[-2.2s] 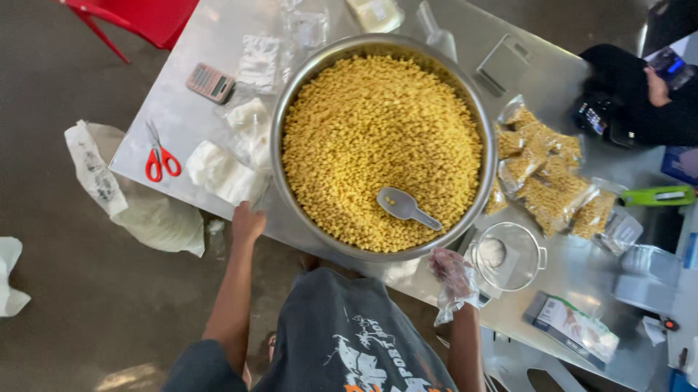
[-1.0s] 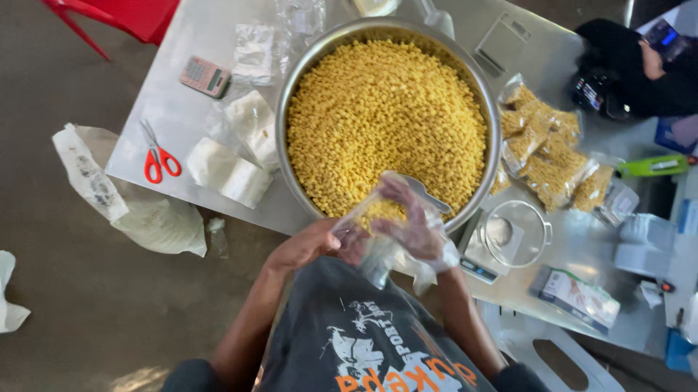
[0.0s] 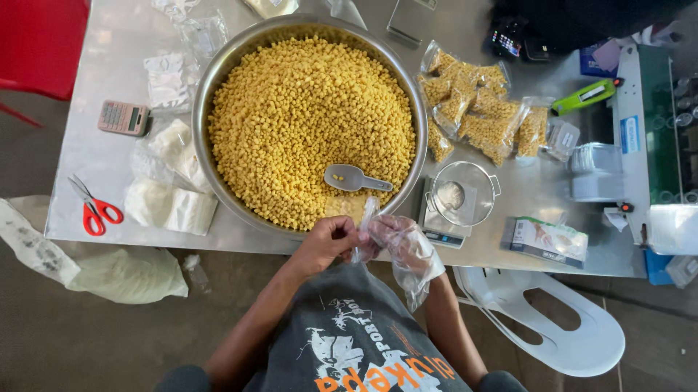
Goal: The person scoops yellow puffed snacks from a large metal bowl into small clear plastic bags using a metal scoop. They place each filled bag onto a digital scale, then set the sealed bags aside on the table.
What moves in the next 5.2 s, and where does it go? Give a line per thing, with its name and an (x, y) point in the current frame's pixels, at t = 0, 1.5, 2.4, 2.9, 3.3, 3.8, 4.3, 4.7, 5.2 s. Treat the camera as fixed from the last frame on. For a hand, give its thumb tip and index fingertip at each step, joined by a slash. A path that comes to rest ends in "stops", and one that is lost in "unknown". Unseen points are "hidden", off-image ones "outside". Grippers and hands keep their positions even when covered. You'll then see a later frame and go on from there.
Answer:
metal scoop: (353, 179) (353, 179) (353, 179) (352, 182) (345, 187) (317, 181) (322, 170) (334, 175) (319, 167)
small clear plastic bag: (356, 216) (366, 231) (316, 169) (236, 189) (206, 203) (218, 193) (233, 178) (264, 159) (262, 155)
left hand: (367, 235)/(356, 241) (360, 219)/(341, 236) (347, 190)/(339, 167) (229, 174)/(239, 173) (183, 190)/(201, 190) (200, 179)/(214, 180) (227, 161)/(236, 163) (267, 140)/(273, 145) (286, 137)/(292, 145)
right hand: (370, 227)/(364, 237) (371, 262)/(376, 259) (326, 256)/(340, 187) (375, 193)/(377, 187) (360, 197)/(365, 194) (321, 188)/(315, 178) (331, 194)/(343, 178) (351, 198)/(364, 176) (328, 184)/(345, 165)

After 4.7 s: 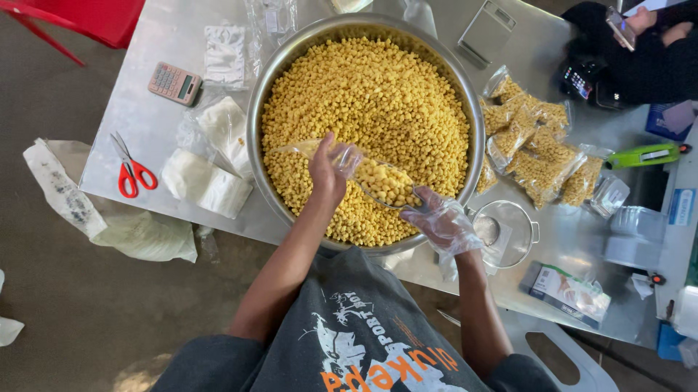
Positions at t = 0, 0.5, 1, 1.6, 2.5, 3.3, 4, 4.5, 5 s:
metal scoop: (390, 187) (381, 178) (388, 177) (424, 171) (376, 185) (388, 170) (389, 190) stops
small clear plastic bag: (321, 154) (321, 149) (341, 168) (344, 163) (289, 188) (335, 171) (335, 168) (362, 167) (383, 167)
left hand: (331, 136)/(331, 140) (351, 139)/(350, 144) (340, 147)/(363, 156) (330, 145)/(352, 147) (286, 174)/(304, 171) (324, 158)/(345, 155) (324, 155)/(345, 147) (313, 163)/(359, 174) (327, 162)/(332, 175)
right hand: (404, 214)/(418, 193) (388, 199)/(405, 180) (396, 195)/(413, 181) (428, 193)/(442, 190) (386, 205)/(384, 185) (413, 191)/(419, 172) (389, 194)/(394, 181) (380, 184)/(378, 179) (420, 156)/(420, 158)

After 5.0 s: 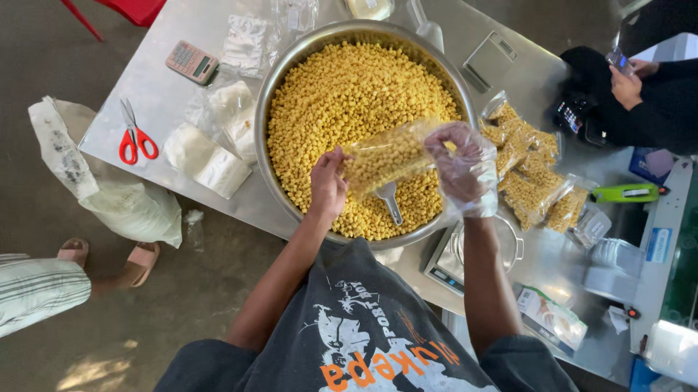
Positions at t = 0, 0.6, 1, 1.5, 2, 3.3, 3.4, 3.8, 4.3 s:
small clear plastic bag: (390, 155) (369, 155) (412, 193) (490, 241) (478, 240) (478, 240) (482, 241) (434, 198) (356, 175)
left hand: (334, 149)/(337, 163) (347, 141)/(373, 145) (401, 173)/(424, 185) (399, 218)/(401, 226) (354, 212)/(358, 217) (363, 219)/(366, 224) (372, 221)/(375, 226) (427, 178)/(437, 184) (353, 160)/(366, 162)
right hand: (429, 142)/(429, 144) (383, 192)/(377, 176) (434, 215)/(436, 209) (495, 263)/(499, 261) (486, 280)/(485, 281) (478, 268)/(481, 267) (490, 256)/(492, 256) (467, 224)/(472, 210) (375, 198)/(384, 189)

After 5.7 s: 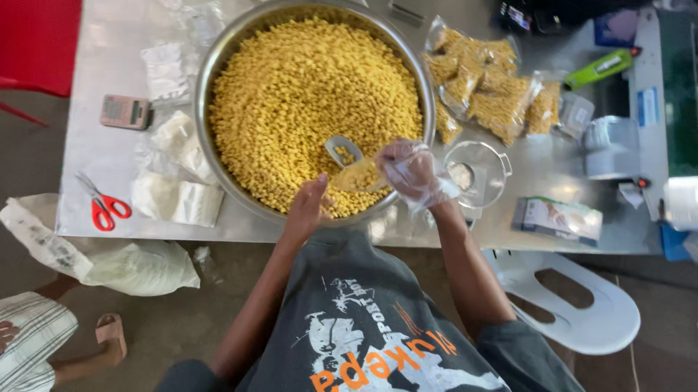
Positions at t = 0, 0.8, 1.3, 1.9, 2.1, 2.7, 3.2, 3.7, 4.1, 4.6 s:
small clear plastic bag: (360, 175) (381, 185) (400, 185) (394, 199) (398, 202) (398, 209) (442, 152) (464, 102) stops
left hand: (327, 176)/(323, 173) (388, 197)/(384, 169) (396, 201)/(396, 189) (388, 211)/(394, 198) (392, 219)/(391, 203) (393, 227)/(402, 216) (314, 197)/(309, 185) (216, 221)/(209, 220) (222, 212)/(207, 204) (180, 185)/(179, 188)
right hand: (381, 164)/(382, 162) (411, 173)/(420, 169) (406, 197)/(415, 186) (403, 214)/(409, 206) (413, 210)/(421, 198) (407, 227)/(414, 211) (463, 168)/(465, 172) (413, 188)/(413, 186) (398, 213)/(400, 213) (361, 200)/(365, 199)

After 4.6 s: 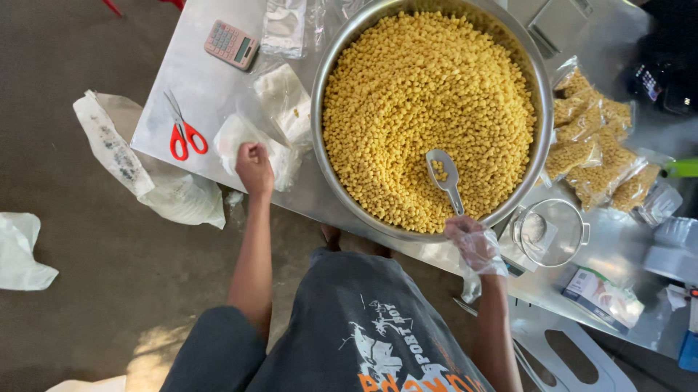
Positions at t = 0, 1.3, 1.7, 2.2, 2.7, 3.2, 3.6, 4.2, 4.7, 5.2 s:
metal scoop: (445, 177) (445, 177) (445, 177) (445, 177) (445, 177) (445, 177) (445, 177) (445, 177) (428, 179) (445, 196)
small clear plastic bag: (253, 147) (437, 214) (447, 205) (474, 164) (421, 164) (413, 168) (415, 164) (401, 153) (353, 154) (344, 153)
left hand: (266, 146)/(263, 148) (445, 240)/(429, 235) (447, 209)/(429, 214) (433, 189)/(412, 195) (455, 200)/(454, 149) (411, 147)/(419, 109) (378, 109)/(376, 87) (424, 172)/(425, 150) (353, 139)/(356, 143) (344, 139)/(348, 139)
right hand: (447, 226)/(446, 224) (425, 232)/(423, 239) (445, 227)/(447, 217) (460, 230)/(474, 191) (422, 244)/(444, 199) (418, 247)/(422, 210) (427, 242)/(424, 218) (407, 243)/(421, 183) (426, 197)/(435, 193) (444, 201)/(449, 191)

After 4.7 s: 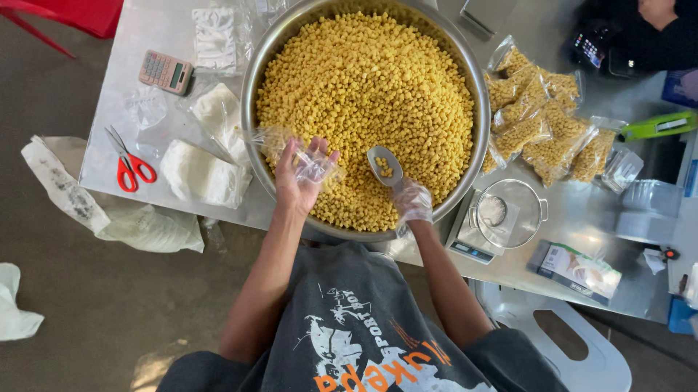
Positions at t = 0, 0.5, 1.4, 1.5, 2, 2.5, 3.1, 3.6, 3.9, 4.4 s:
metal scoop: (387, 171) (395, 185) (387, 179) (394, 181) (396, 179) (377, 169) (397, 162) (397, 160) (409, 148) (384, 170)
small clear plastic bag: (294, 155) (288, 154) (304, 131) (299, 133) (276, 148) (278, 152) (324, 128) (342, 146) (353, 146) (334, 148)
left hand: (290, 140)/(297, 144) (284, 141)/(292, 141) (325, 136)/(323, 127) (314, 136)/(318, 130) (273, 142)/(286, 140) (281, 142)/(289, 144) (349, 127)/(336, 126) (347, 132)/(372, 135) (337, 130)/(369, 132) (319, 132)/(340, 134)
right hand: (388, 189)/(398, 185) (396, 191)/(401, 179) (394, 185)/(397, 166) (414, 194)/(415, 186) (412, 182)/(417, 189) (370, 173)/(384, 161) (408, 178)/(418, 161) (414, 165)/(425, 141) (422, 165)/(433, 147) (390, 181)/(398, 172)

